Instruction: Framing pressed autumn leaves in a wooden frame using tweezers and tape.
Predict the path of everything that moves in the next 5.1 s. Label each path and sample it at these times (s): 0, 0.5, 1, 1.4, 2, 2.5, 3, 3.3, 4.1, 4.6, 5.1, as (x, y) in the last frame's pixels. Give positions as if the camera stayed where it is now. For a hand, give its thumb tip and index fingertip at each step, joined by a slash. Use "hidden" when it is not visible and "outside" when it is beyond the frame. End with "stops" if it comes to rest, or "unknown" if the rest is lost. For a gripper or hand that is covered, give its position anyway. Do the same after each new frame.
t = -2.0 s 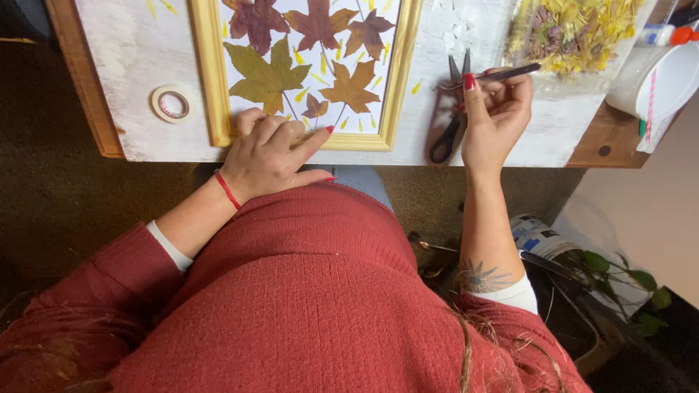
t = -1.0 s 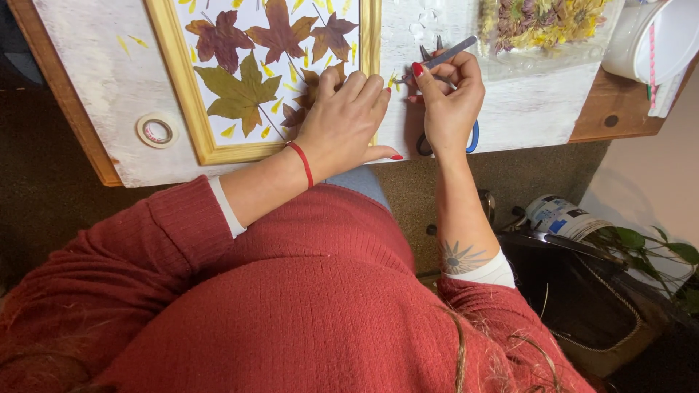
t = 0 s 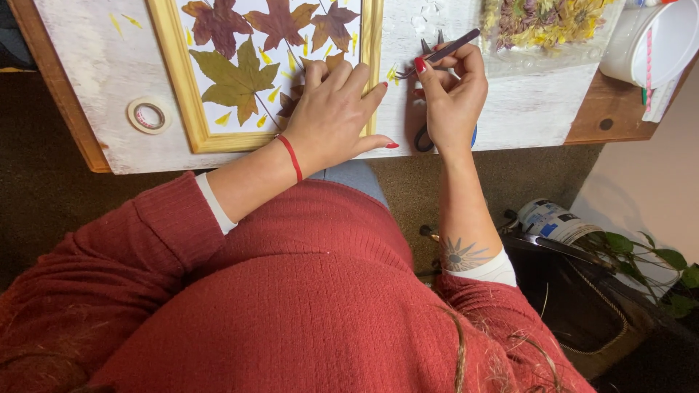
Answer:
metal tweezers: (441, 53) (441, 52) (445, 56) (436, 58) (447, 77) (372, 122) (358, 123) (358, 123) (356, 121) (368, 120) (382, 122)
small yellow petal: hidden hidden hidden hidden (399, 90) (328, 122) (311, 118) (314, 118) (313, 115) stops
left hand: (391, 145)/(381, 86) (391, 146)/(385, 85) (390, 144)/(385, 81) (392, 145)/(387, 82) (383, 146)/(381, 88) (265, 138)/(271, 131) (298, 157)/(294, 139) (306, 163)/(300, 133) (308, 172)/(302, 127) (314, 170)/(302, 126) (312, 171)/(304, 120)
right hand: (422, 63)/(439, 51) (426, 62)/(439, 49) (429, 63)/(442, 54) (421, 65)/(435, 54) (433, 78)/(442, 74) (358, 121)/(371, 119) (343, 120)/(359, 119) (346, 120)/(361, 120) (343, 117)/(360, 118) (356, 117)/(373, 114) (373, 121)/(386, 116)

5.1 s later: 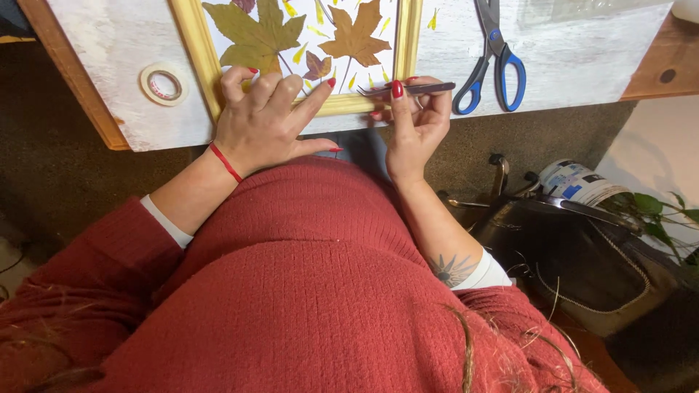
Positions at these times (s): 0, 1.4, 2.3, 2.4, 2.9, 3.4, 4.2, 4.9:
metal tweezers: (408, 90) (474, 6) outside outside (462, 42) (392, 88) (386, 95) (390, 94)
small yellow petal: (433, 20) (433, 20) (416, 47) (415, 49) (407, 62) (345, 87) (337, 85) (334, 81)
left hand: (329, 147)/(320, 89) (421, 110)/(418, 39) (419, 107)/(417, 37) (418, 107)/(418, 37) (364, 118)/(362, 79) (299, 104)/(302, 93) (319, 131)/(320, 99) (320, 125)/(317, 76)
right hand: (398, 89)/(413, 83) (461, 14)/outside (436, 2)/outside outside (449, 46)/(456, 38) (383, 85)/(393, 84) (376, 90)/(392, 93) (382, 89)/(398, 90)

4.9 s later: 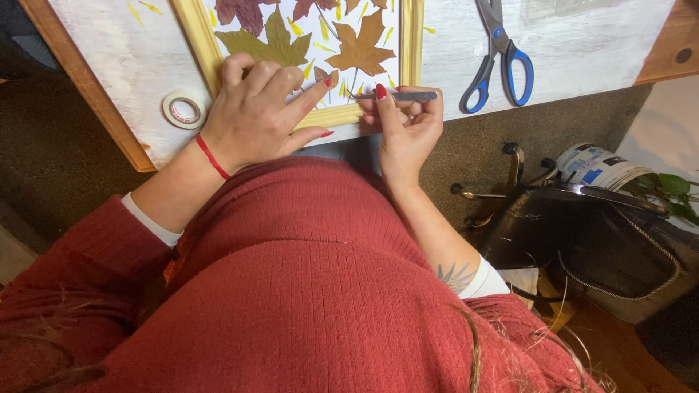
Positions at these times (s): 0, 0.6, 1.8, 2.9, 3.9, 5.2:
metal tweezers: (394, 96) (391, 92) (395, 95) (433, 105) (443, 78) (496, 37)
left hand: (326, 133)/(320, 86) (329, 137)/(332, 87) (325, 147)/(338, 77) (328, 164)/(333, 90) (334, 171)/(333, 108) (327, 169)/(340, 156)
right hand: (386, 93)/(402, 92) (381, 89)/(396, 90) (386, 91)/(401, 89) (424, 101)/(442, 96) (433, 75)/(453, 68) (484, 37)/(509, 26)

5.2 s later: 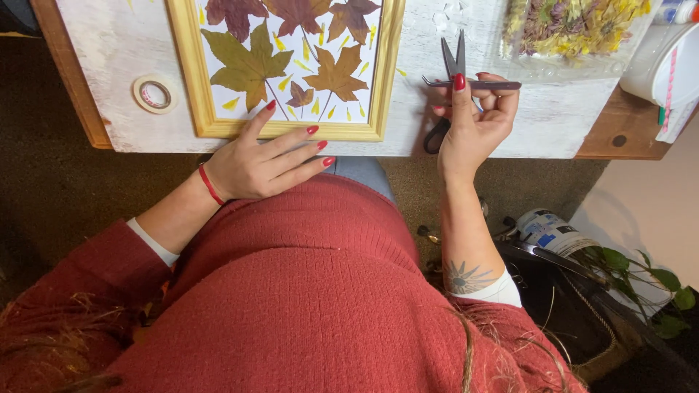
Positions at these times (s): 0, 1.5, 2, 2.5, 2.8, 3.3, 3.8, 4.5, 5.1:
metal tweezers: (472, 84) (427, 40) (403, 85) (361, 95) (358, 95) (360, 96) (377, 100) (416, 103) (425, 103)
thin yellow petal: (402, 73) (397, 77) (361, 111) (320, 112) (319, 114) (327, 112) (334, 107) stops
left hand: (312, 172)/(326, 162) (394, 170)/(394, 111) (309, 160)/(301, 145) (294, 150)/(289, 126) (303, 154)/(302, 118) (304, 170)/(312, 107) (308, 178)/(314, 100) (314, 176)/(316, 100) (315, 178)/(315, 102)
right hand: (462, 82)/(482, 77) (419, 51)/(437, 35) (391, 92)/(403, 80) (349, 97)/(367, 89) (345, 97)/(364, 91) (346, 98)/(364, 93) (363, 102)/(381, 95) (407, 101)/(427, 97) (418, 101)/(435, 94)

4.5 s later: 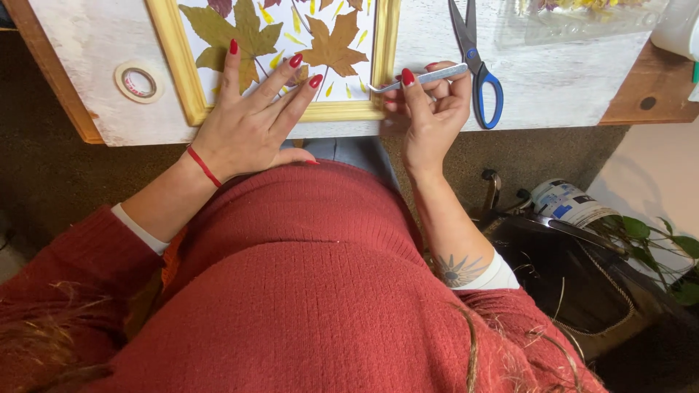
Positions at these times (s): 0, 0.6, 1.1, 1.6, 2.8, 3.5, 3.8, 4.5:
metal tweezers: (421, 79) (431, 77) (436, 76) (437, 77) (440, 79) (443, 77) (449, 77) (448, 82)
left hand: (314, 164)/(310, 81) (315, 166)/(309, 84) (314, 161)/(308, 77) (316, 164)/(310, 80) (317, 157)/(319, 84) (317, 159)/(320, 88) (320, 156)/(326, 95) (307, 141)/(309, 87)
right hand: (410, 76)/(432, 70) (423, 75)/(442, 67) (424, 74)/(445, 67) (427, 75)/(447, 67) (429, 76)/(450, 70) (431, 75)/(453, 67) (436, 73)/(460, 66) (435, 78)/(459, 71)

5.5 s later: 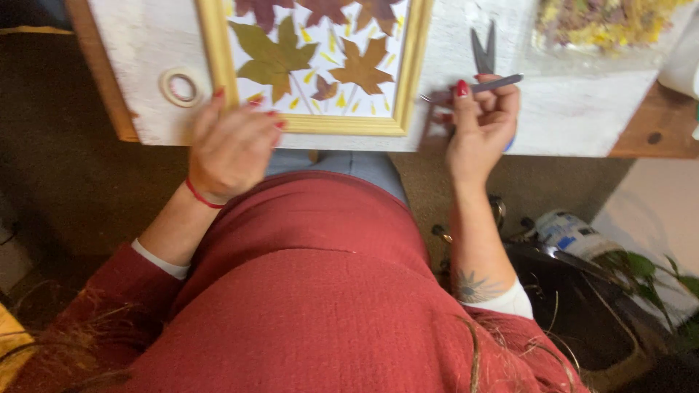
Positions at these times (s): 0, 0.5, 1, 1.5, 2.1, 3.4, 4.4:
metal tweezers: (474, 88) (435, 68) (428, 83) stops
roll of white tape: (180, 87) (171, 84) (202, 91) (291, 132) (304, 137) (311, 123) (312, 129)
left hand: (278, 136)/(277, 132) (184, 112)/(165, 96) (208, 109)/(184, 100) (289, 166)/(264, 120) (305, 157)/(307, 117) (299, 139)/(314, 98) (298, 136)/(305, 110)
right hand: (463, 89)/(483, 80) (446, 73)/(453, 63) (329, 121)/(328, 99) (309, 155)/(310, 115) (321, 146)/(326, 133) (320, 137)/(336, 128) (318, 143)/(340, 133)

